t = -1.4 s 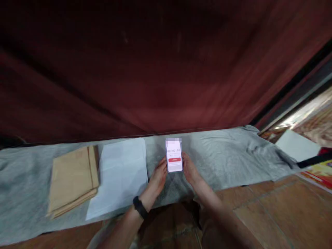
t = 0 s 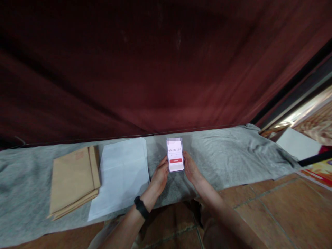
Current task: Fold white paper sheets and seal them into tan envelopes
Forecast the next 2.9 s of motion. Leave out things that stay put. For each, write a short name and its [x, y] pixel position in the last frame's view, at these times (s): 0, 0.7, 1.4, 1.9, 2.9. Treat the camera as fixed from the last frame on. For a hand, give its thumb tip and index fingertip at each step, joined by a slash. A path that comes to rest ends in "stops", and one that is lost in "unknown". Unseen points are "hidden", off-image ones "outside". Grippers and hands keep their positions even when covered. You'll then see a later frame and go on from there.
smartphone in a lavender case: [175, 155] [176, 155] [181, 154] [203, 150] [221, 150]
left hand: [171, 162]/[172, 155] [172, 162]/[172, 155] [174, 163]/[172, 155] [138, 155]/[135, 148] [133, 165]/[121, 158]
right hand: [181, 152]/[179, 154] [182, 152]/[178, 154] [188, 152]/[185, 152] [209, 148]/[204, 149] [223, 149]/[222, 150]

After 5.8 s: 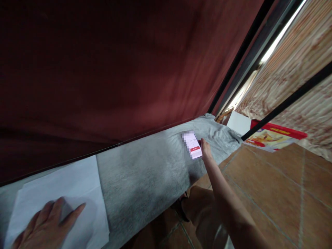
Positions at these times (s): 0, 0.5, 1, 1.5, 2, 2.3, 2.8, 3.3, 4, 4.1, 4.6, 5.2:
white paper sheet: [60, 206] [60, 206] [60, 206] [83, 206] [137, 177] [140, 176] [142, 177] [140, 179] [140, 180] [140, 181] stops
right hand: [200, 141]/[200, 141] [192, 144]/[196, 143] [109, 188]/[112, 189] [108, 183]/[117, 181] [156, 161]/[158, 160] [158, 162]/[160, 160] [159, 165]/[160, 163] [157, 165]/[158, 165] [165, 164]/[161, 159] [168, 169]/[159, 161] [165, 187]/[153, 182] [167, 188]/[159, 187]

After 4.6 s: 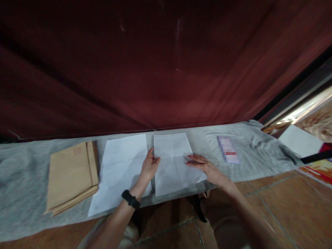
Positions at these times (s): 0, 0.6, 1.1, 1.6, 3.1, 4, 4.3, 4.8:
white paper sheet: [175, 161] [175, 161] [177, 157] [177, 155] [176, 152] stops
left hand: [159, 158]/[154, 149] [171, 198]/[180, 180] [164, 179]/[168, 177] [162, 166]/[161, 169] [160, 161]/[163, 158] [164, 158]/[163, 152] [177, 167]/[180, 159] [181, 169]/[180, 157]
right hand: [196, 174]/[186, 166] [198, 176]/[190, 172] [199, 169]/[199, 174] [196, 161]/[198, 166] [193, 155]/[195, 159] [192, 152]/[194, 155] stops

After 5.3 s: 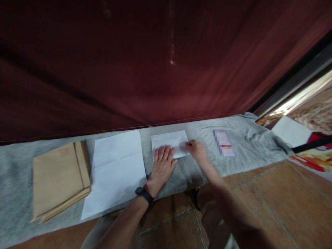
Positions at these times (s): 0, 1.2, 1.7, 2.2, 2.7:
right hand: [187, 144]/[189, 146] [186, 140]/[189, 142] [185, 138]/[188, 139] [186, 138]/[188, 137] [171, 146]/[171, 139]

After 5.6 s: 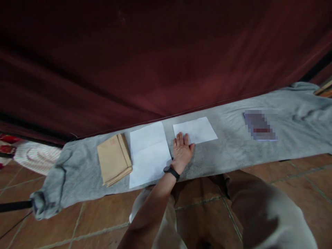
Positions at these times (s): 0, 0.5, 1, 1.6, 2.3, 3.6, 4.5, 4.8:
left hand: [192, 144]/[186, 134] [193, 143]/[189, 134] [191, 142]/[188, 134] [198, 143]/[197, 134] [198, 144]/[195, 135] [198, 147]/[196, 139] [195, 140]/[193, 131] [192, 140]/[189, 132]

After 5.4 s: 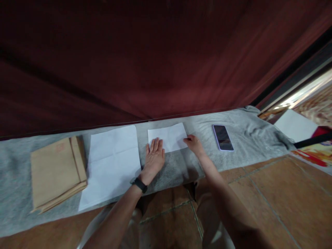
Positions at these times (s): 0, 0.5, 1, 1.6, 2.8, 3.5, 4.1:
white paper sheet: [168, 138] [174, 127] [167, 139] [171, 149] stops
left hand: [162, 150]/[162, 141] [159, 144]/[152, 136] [164, 151]/[162, 145] [160, 156]/[161, 146] [170, 149]/[165, 139] [170, 151]/[166, 140] [176, 171]/[177, 159]
right hand: [184, 141]/[184, 141] [184, 141]/[187, 138] [172, 157]/[169, 164] [169, 154]/[164, 147] [179, 151]/[178, 141] [174, 148]/[171, 141] [176, 142]/[176, 134]

